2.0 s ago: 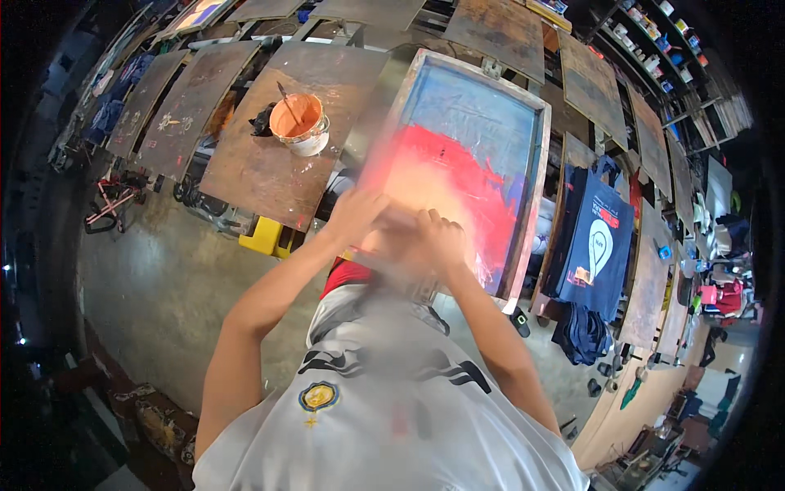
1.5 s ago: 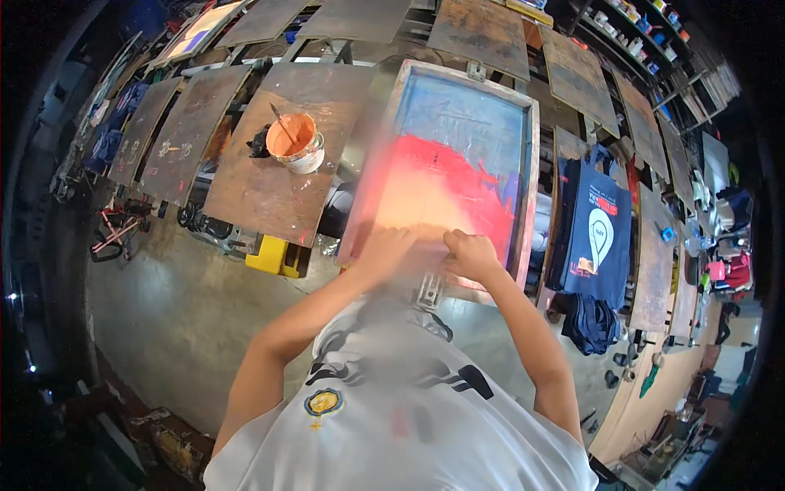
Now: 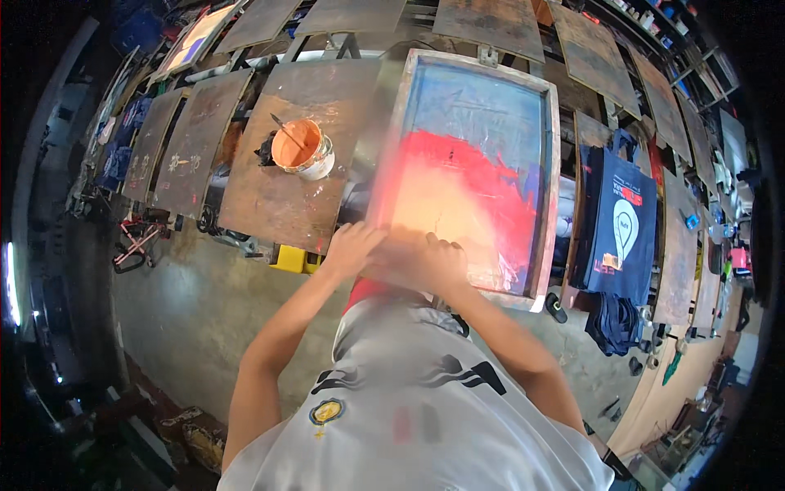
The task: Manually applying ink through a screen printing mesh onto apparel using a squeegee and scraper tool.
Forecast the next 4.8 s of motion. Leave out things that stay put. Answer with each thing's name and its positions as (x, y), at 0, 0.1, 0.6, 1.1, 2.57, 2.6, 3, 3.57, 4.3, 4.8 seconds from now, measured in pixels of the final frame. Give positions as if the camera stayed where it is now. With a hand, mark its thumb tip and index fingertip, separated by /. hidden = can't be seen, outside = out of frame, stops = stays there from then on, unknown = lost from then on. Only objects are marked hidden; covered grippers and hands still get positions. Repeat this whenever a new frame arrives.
wooden squeegee: (399, 244) (401, 234) (421, 217) (421, 227) (482, 235) (478, 233) (450, 220) (429, 251) (427, 184) (413, 246)
left hand: (379, 258)/(381, 234) (383, 251)/(383, 227) (406, 225)/(405, 208) (405, 240)/(398, 224) (467, 218)/(487, 211) (464, 216)/(485, 210) (436, 203)/(457, 195) (405, 260)/(414, 233) (405, 187)/(407, 168) (386, 257)/(390, 240)
right hand: (416, 266)/(424, 249) (419, 260)/(427, 242) (446, 225)/(448, 220) (448, 237)/(449, 229) (469, 256)/(492, 262) (465, 255)/(488, 262) (432, 238)/(460, 245) (441, 272)/(459, 257) (449, 198)/(454, 185) (435, 251)/(438, 247)

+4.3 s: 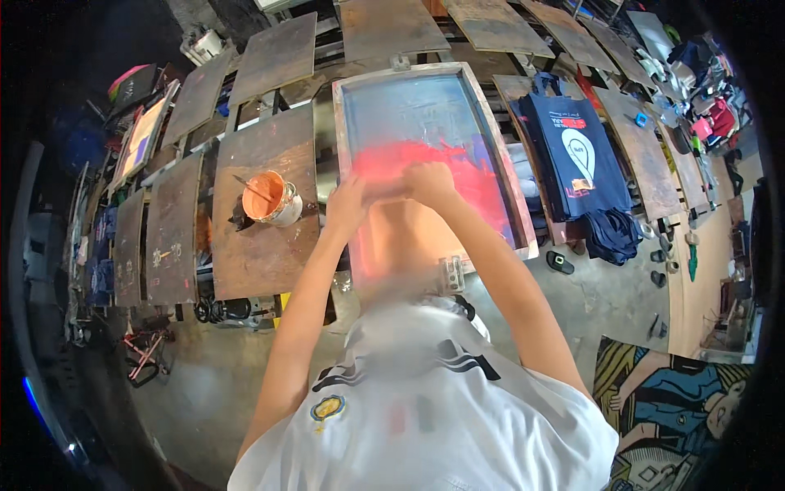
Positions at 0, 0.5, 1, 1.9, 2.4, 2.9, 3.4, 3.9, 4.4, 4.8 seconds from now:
wooden squeegee: (388, 190) (397, 249) (401, 249) (424, 189) (397, 227) (413, 209) (430, 255) (399, 187) (367, 209) (376, 207)
left hand: (369, 201)/(365, 183) (377, 268)/(374, 250) (386, 270)/(375, 252) (362, 233)/(351, 224) (366, 233)/(359, 218) (372, 237)/(366, 224) (375, 236)/(372, 228) (373, 237)/(374, 231) (360, 252)/(362, 230) (363, 252)/(369, 239)
right hand: (412, 195)/(411, 182) (419, 246)/(419, 241) (427, 251)/(428, 241) (427, 216)/(449, 202) (418, 246)/(410, 226) (432, 221)/(428, 208) (454, 254)/(439, 248) (402, 215)/(412, 196) (357, 225)/(365, 201) (363, 228)/(371, 201)

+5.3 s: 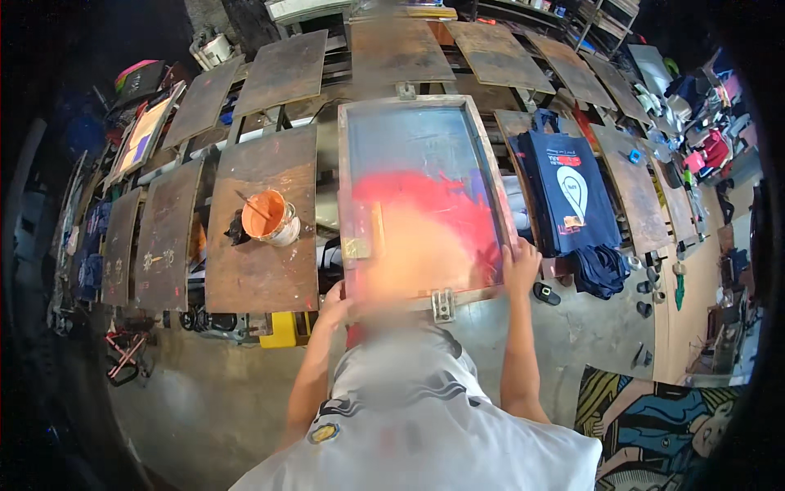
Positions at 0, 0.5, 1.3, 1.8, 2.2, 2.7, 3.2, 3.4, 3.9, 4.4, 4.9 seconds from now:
left hand: (358, 295)/(354, 281) (350, 290)/(352, 283) (349, 287)/(349, 284) (351, 286)/(350, 285) (351, 287)/(351, 285) (350, 290)/(349, 287) (359, 292)/(354, 290) (356, 292)/(354, 292) (335, 271)/(344, 291) (335, 278)/(340, 299) (336, 269)/(343, 288)

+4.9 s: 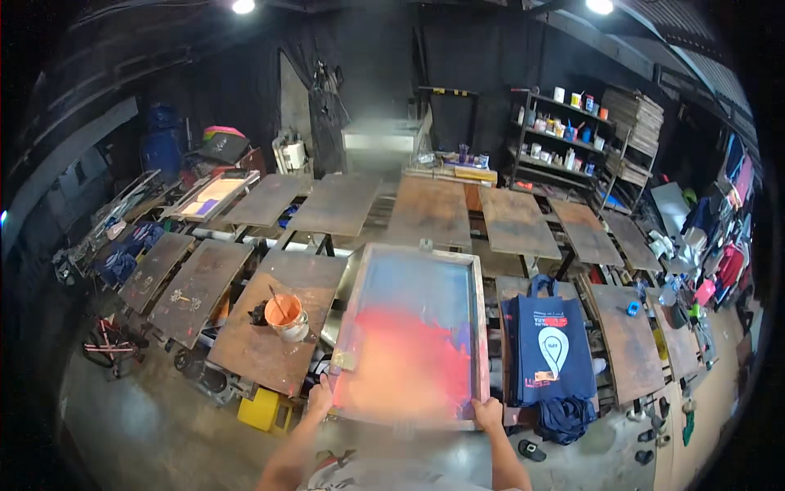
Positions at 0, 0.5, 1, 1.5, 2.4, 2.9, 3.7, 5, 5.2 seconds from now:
wooden squeegee: (357, 347) (338, 326) (238, 318) (144, 383) (106, 432) (93, 410) (82, 357) (127, 280) (135, 277)
wooden screen printing frame with red and blue mesh: (411, 334) (400, 305) (299, 287) (166, 348) (105, 391) (90, 369) (95, 330) (150, 278) (155, 279)
left hand: (323, 373)/(325, 392) (304, 356)/(308, 371) (216, 359)/(233, 373) (141, 422)/(162, 431) (121, 466)/(138, 475) (100, 438)/(115, 447) (80, 383)/(90, 398) (115, 292)/(117, 309) (122, 285)/(126, 301)
right hand: (472, 400)/(484, 407) (468, 378)/(481, 389) (402, 361)/(420, 361) (257, 389)/(275, 387) (152, 388)/(162, 383) (135, 368)/(141, 364) (126, 361)/(135, 362) (164, 324)/(172, 331) (166, 322)/(176, 331)

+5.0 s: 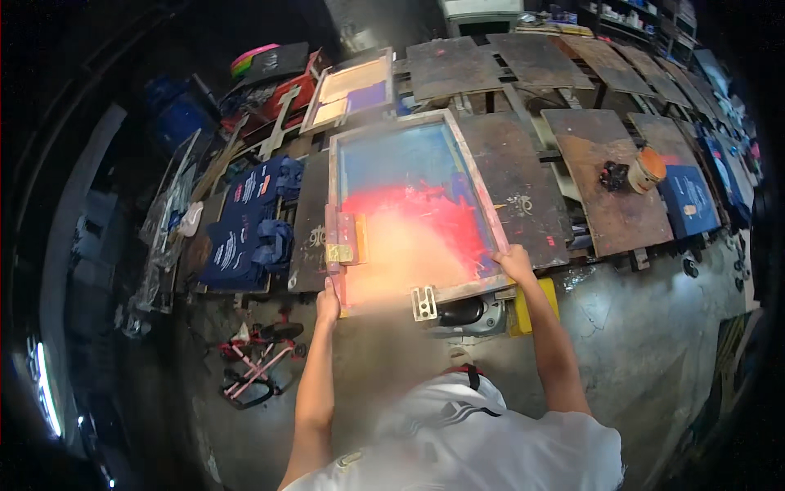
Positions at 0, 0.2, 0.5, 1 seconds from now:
left hand: (327, 277)/(336, 299) (331, 257)/(341, 276) (334, 255)/(342, 269) (354, 273)/(348, 270)

